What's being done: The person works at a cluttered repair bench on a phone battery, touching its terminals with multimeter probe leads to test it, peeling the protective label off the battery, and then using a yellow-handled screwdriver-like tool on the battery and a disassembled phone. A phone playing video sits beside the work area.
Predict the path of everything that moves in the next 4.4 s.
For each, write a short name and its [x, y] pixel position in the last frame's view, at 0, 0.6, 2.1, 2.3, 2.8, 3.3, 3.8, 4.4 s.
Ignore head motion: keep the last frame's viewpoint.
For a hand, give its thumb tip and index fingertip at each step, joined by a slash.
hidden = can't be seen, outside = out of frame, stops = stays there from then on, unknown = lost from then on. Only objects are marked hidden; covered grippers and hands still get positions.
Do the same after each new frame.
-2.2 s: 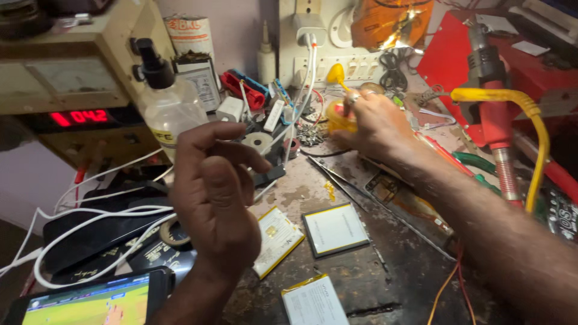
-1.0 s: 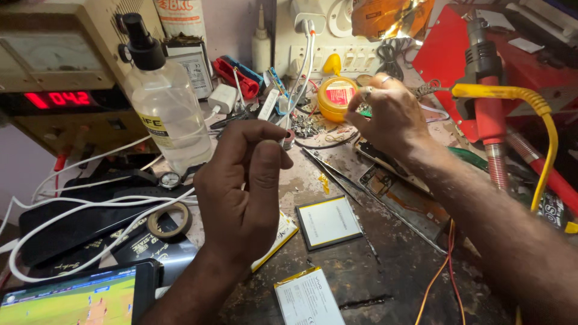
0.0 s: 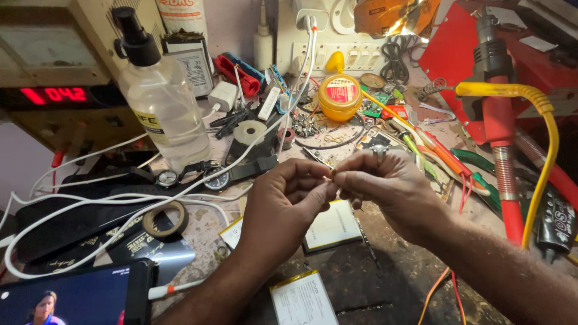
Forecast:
tiny piece of thin wire: [331, 178] [339, 185] [355, 192] [358, 198] [349, 185] [346, 190] [344, 189] [341, 185]
left hand: [332, 188]/[329, 178] [338, 191]/[338, 183] [354, 204]/[356, 189] [353, 202]/[356, 190] [347, 193]/[348, 175] [343, 203]/[343, 171] [343, 200]/[344, 181] [340, 189]/[338, 192]
right hand: [345, 177]/[338, 179] [348, 185]/[342, 186] [359, 196]/[357, 198] [362, 195]/[358, 198] [362, 186]/[354, 191] [358, 191]/[348, 190] [353, 189]/[348, 182] [350, 193]/[341, 188]

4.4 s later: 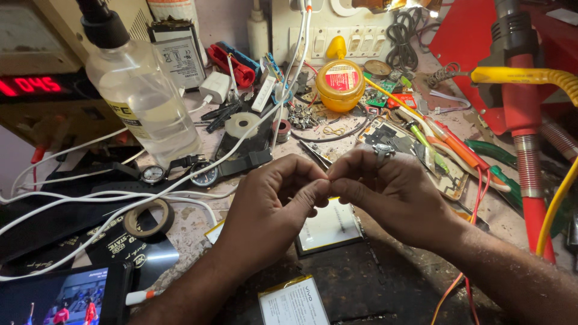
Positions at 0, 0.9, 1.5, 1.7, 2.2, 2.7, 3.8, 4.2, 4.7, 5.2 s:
right hand: [339, 189]/[330, 183] [341, 186]/[335, 164] [343, 184]/[333, 158] [343, 181]/[331, 156] [338, 189]/[324, 172] [340, 190]/[330, 177] [335, 193]/[322, 174] [335, 194]/[322, 175] [338, 188]/[330, 168] [337, 190]/[329, 176]

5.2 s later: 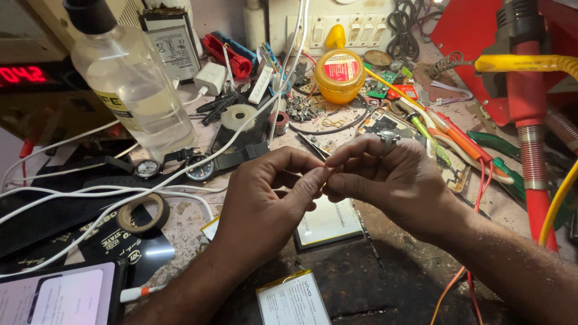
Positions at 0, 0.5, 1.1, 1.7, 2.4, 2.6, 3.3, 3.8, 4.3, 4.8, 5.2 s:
left hand: [320, 173]/[322, 176] [315, 167]/[326, 162] [316, 168]/[324, 166] [313, 165]/[320, 168] [322, 172]/[323, 176] [322, 176]/[317, 183] [322, 174]/[320, 169] [327, 178]/[323, 183] [323, 175]/[324, 184] [325, 182]/[317, 186] [325, 184]/[322, 188]
right hand: [338, 182]/[329, 167] [350, 163]/[339, 159] [341, 175]/[334, 158] [338, 175]/[334, 172] [336, 173]/[335, 167] [334, 180]/[338, 174] [340, 177]/[337, 179] [337, 184]/[344, 176] [338, 187]/[340, 164] [343, 184]/[348, 173] [340, 183]/[341, 171]

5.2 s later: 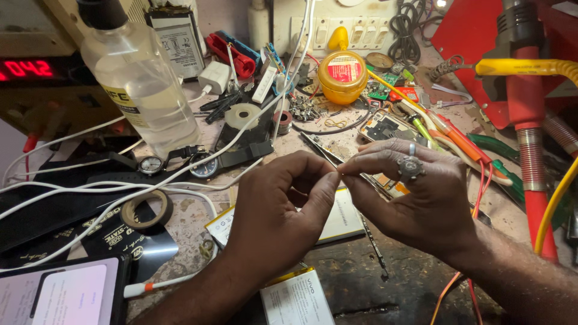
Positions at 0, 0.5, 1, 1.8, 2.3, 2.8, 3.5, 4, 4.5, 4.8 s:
left hand: [335, 179]/[331, 183] [334, 183]/[332, 179] [328, 177]/[328, 171] [333, 184]/[336, 173] [332, 190]/[333, 177] [328, 187]/[322, 179] [334, 183]/[329, 169] [335, 175]/[341, 172] [331, 169]/[336, 175] [327, 168]/[335, 175]
right hand: [349, 179]/[350, 167] [351, 174]/[353, 165] [361, 167]/[347, 149] [364, 182]/[355, 169] [360, 178]/[358, 161] [349, 173]/[353, 154] [359, 167]/[366, 138] [370, 160]/[366, 129] [355, 173]/[362, 150] [349, 178]/[350, 165]

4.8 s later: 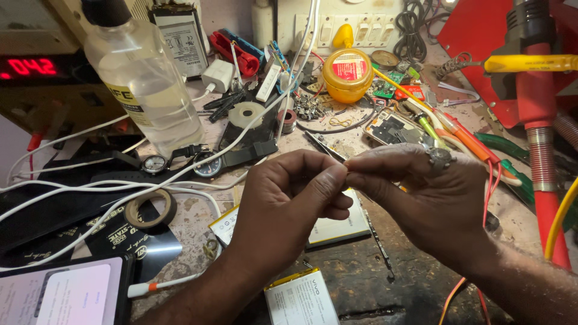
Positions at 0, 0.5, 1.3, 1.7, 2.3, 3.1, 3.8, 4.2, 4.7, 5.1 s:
tiny piece of thin wire: [346, 170] [356, 172] [358, 173] [352, 171] [352, 173] [355, 174] [357, 167] [364, 173] [358, 178] [364, 174]
left hand: [335, 167]/[343, 175] [348, 187]/[350, 173] [351, 188]/[353, 173] [342, 172]/[346, 177] [343, 170]/[348, 178] [346, 172]/[351, 180] [342, 166]/[350, 161] [358, 185]/[355, 169] [349, 187]/[349, 175] [355, 189]/[356, 167]
right hand: [358, 178]/[359, 165] [367, 175]/[370, 161] [367, 177]/[368, 166] [364, 181]/[368, 165] [362, 179]/[367, 170] [366, 178]/[373, 171] [373, 174]/[376, 165] [371, 179]/[377, 169] [371, 187]/[370, 177] [374, 178]/[376, 171]

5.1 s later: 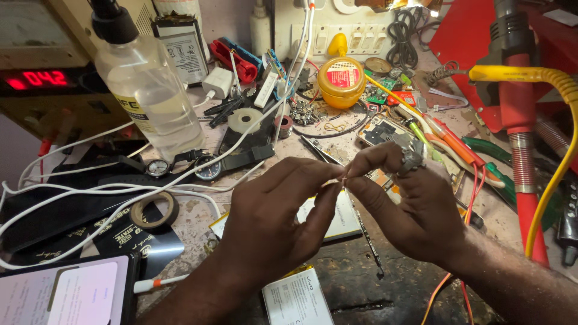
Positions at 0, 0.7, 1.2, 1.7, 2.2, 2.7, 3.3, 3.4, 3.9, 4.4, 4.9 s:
tiny piece of thin wire: [344, 180] [341, 176] [350, 170] [347, 179] hidden hidden hidden hidden [381, 223] [378, 224] hidden
thin battery circuit strip: [369, 242] [369, 242] [369, 242] [369, 242] [380, 245] [389, 250] [399, 244] stops
white phone battery with dark edges: [331, 217] [331, 217] [331, 217] [331, 217] [346, 213] [354, 220] [348, 235] stops
left hand: [335, 193]/[335, 174] [331, 189]/[331, 174] [342, 181]/[343, 176] [338, 178]/[338, 186] [348, 244]/[342, 236] [348, 236]/[342, 227] [357, 233]/[349, 225] [364, 225]/[355, 220] [378, 224]/[370, 224] [374, 227]/[365, 228] [362, 258]/[343, 216]
right hand: [355, 183]/[356, 177] [353, 185]/[350, 170] [358, 175]/[363, 166] [358, 182]/[359, 174] [385, 258]/[369, 214] [389, 264]/[382, 243] [400, 236]/[390, 219] [404, 229]/[393, 209] [393, 230]/[382, 224] [386, 224]/[379, 228] [382, 214]/[381, 211]

